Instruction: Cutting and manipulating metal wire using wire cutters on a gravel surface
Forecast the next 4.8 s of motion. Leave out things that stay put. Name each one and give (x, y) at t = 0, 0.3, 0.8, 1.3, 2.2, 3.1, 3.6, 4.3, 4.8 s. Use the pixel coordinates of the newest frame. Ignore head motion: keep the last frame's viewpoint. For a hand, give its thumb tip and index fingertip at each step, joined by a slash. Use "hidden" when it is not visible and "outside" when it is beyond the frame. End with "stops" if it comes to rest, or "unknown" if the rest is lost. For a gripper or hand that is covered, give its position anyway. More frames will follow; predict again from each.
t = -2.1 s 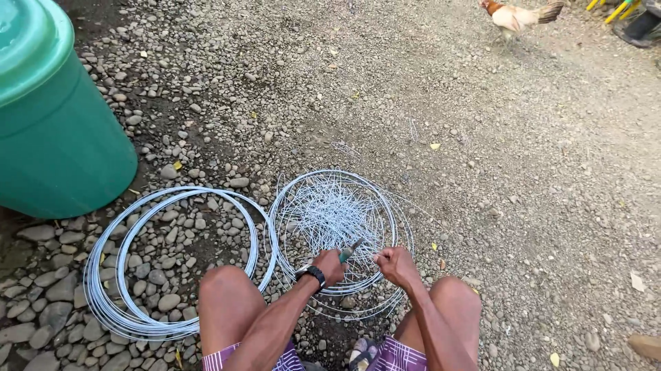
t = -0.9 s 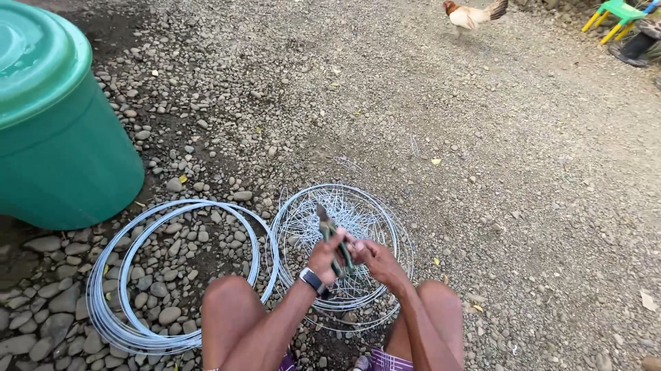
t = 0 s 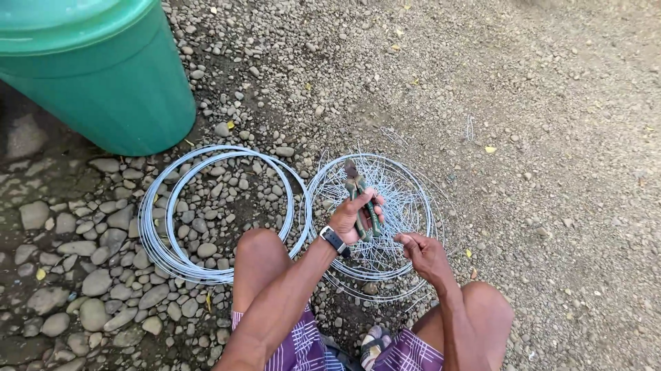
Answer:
green-handled wire cutters: (359, 196) (360, 202) (387, 238) (362, 221) (385, 245) (382, 243) (370, 257) (381, 213) (441, 196)
thin coil of metal wire with a loose end: (370, 218) (375, 221) (384, 210) (379, 215) (379, 220) (378, 221) (375, 220) (384, 224) (396, 240)
left hand: (370, 189)/(374, 195) (372, 196)/(374, 202) (394, 251)/(385, 257) (369, 234)/(368, 236) (384, 261)/(377, 262) (384, 260)/(376, 260) (356, 267)/(354, 265) (380, 225)/(375, 223) (458, 219)/(471, 186)
right hand: (404, 237)/(394, 241) (411, 242)/(417, 251) (419, 244)/(446, 229) (428, 237)/(432, 228) (410, 240)/(416, 226) (414, 251)/(412, 261) (418, 247)/(412, 260) (511, 216)/(512, 214) (394, 249)/(397, 238)

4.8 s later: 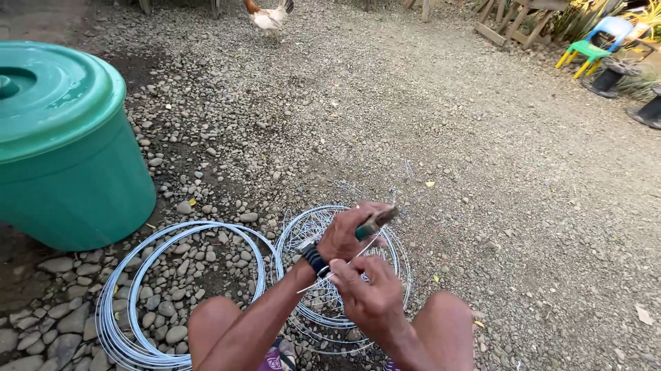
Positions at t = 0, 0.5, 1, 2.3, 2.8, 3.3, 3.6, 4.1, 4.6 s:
green-handled wire cutters: (370, 225) (358, 213) (276, 186) (242, 200) (242, 201) (239, 208) (231, 211) (230, 206) (220, 203)
thin coil of metal wire with a loose end: (339, 268) (331, 272) (334, 260) (328, 251) (315, 218) (327, 257) (329, 252) (336, 234) (340, 204)
left hand: (388, 241)/(388, 211) (383, 227)/(380, 224) (283, 183)/(288, 178) (245, 189)/(258, 193) (246, 192)/(257, 194) (242, 198)/(246, 199) (233, 200)/(242, 203) (234, 191)/(239, 194) (218, 187)/(224, 191)
right hand: (335, 273)/(335, 263) (308, 297)/(312, 277) (380, 288)/(380, 283) (377, 314)/(364, 332) unknown

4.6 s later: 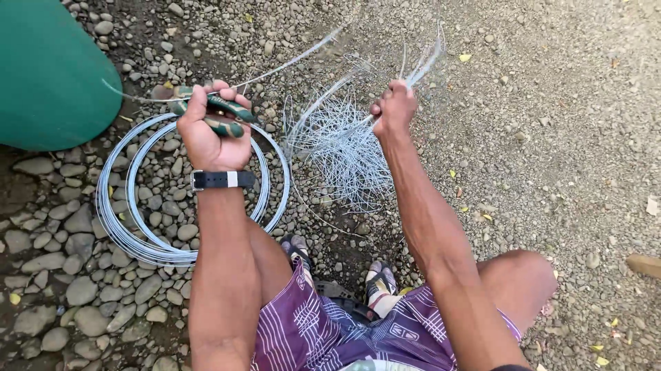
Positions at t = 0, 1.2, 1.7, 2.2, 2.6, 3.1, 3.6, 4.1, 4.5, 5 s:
green-handled wire cutters: (202, 107) (375, 154) (373, 139) (363, 156) (359, 158) (375, 154) (362, 150) (353, 172) (378, 203) (327, 161)
thin coil of metal wire with a loose end: (367, 103) (362, 187) (383, 174) (389, 174) (383, 172) (360, 177) (363, 168) (381, 164) (388, 158) (376, 163)
left hand: (195, 83)/(205, 88) (389, 142)/(393, 147) (389, 142)/(386, 141) (377, 146)/(374, 156) (378, 155)/(376, 156) (389, 140)/(393, 145) (376, 140)/(381, 147) (369, 169)/(369, 178) (387, 218)/(381, 223) (339, 178)/(340, 177)
right hand: (396, 81)/(394, 82) (423, 177)/(417, 168) (457, 176)/(448, 167) (448, 174)/(437, 158) (434, 185)/(422, 168) (431, 202)/(421, 186) (431, 193)/(427, 198) (430, 188)/(441, 186) (426, 196)/(445, 172) (426, 195)/(422, 196)

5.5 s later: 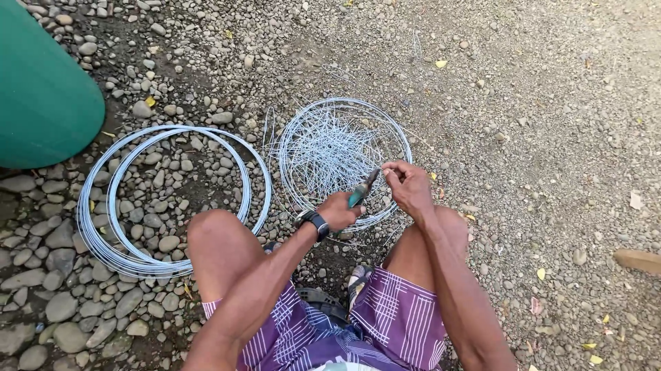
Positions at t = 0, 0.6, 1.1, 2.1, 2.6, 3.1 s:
green-handled wire cutters: (360, 193) (364, 192) (371, 192) (367, 188) (361, 196) (377, 94)
thin coil of metal wire with a loose end: (346, 164) (346, 163) (337, 166) (339, 163) (340, 163) (325, 166)
left hand: (361, 213)/(353, 214) (368, 211)/(356, 215) (375, 207)/(365, 214) (362, 208)/(358, 206) (349, 213)/(345, 209) (373, 111)/(368, 73)
right hand: (388, 174)/(382, 168) (392, 173)/(386, 174) (390, 177)/(384, 179) (393, 197)/(391, 201) (419, 173)/(410, 169) (433, 171)/(425, 149)

